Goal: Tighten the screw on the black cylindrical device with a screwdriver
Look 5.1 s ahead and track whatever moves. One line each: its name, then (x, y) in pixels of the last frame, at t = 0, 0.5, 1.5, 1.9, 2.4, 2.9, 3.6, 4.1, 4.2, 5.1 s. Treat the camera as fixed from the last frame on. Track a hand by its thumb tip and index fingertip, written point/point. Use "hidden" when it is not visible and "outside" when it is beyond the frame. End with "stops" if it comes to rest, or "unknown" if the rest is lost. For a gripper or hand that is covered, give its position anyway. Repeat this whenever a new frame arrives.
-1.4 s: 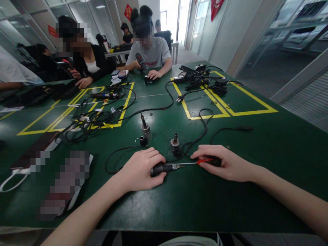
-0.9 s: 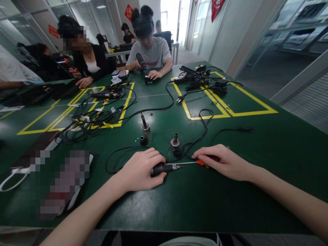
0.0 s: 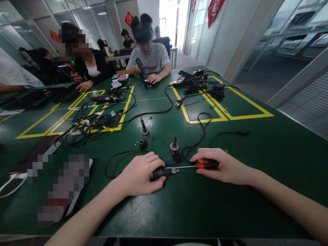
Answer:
right hand: (195, 169)/(191, 165) (195, 168)/(190, 166) (195, 170)/(189, 166) (195, 168)/(191, 171) (192, 167)/(190, 172) (192, 168)/(192, 171) (194, 170)/(190, 172) (194, 168)/(189, 171) (194, 168)/(189, 171) (196, 169)/(191, 172)

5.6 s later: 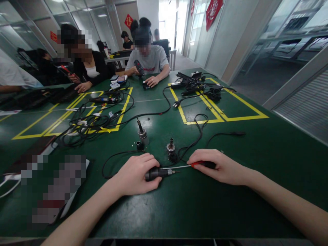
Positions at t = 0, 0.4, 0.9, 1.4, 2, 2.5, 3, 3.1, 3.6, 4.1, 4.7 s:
right hand: (192, 166)/(187, 168) (193, 169)/(185, 166) (191, 164)/(187, 170) (193, 171)/(187, 172) (194, 172)/(187, 173) (194, 173)/(187, 172) (192, 166)/(188, 173) stops

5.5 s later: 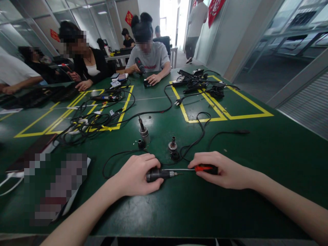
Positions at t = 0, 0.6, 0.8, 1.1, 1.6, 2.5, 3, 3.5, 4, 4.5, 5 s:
left hand: (159, 181)/(157, 175) (160, 174)/(158, 174) (157, 164)/(158, 171) (153, 154)/(158, 168) (152, 153)/(158, 169) (161, 177)/(159, 173) stops
right hand: (195, 172)/(189, 173) (194, 173)/(188, 173) (194, 169)/(188, 173) (194, 168)/(187, 171) (194, 169)/(188, 174) (195, 169)/(190, 169) (196, 168)/(190, 170) (195, 166)/(189, 169) (194, 166)/(189, 169) (195, 169)/(190, 167) (194, 169)/(188, 167)

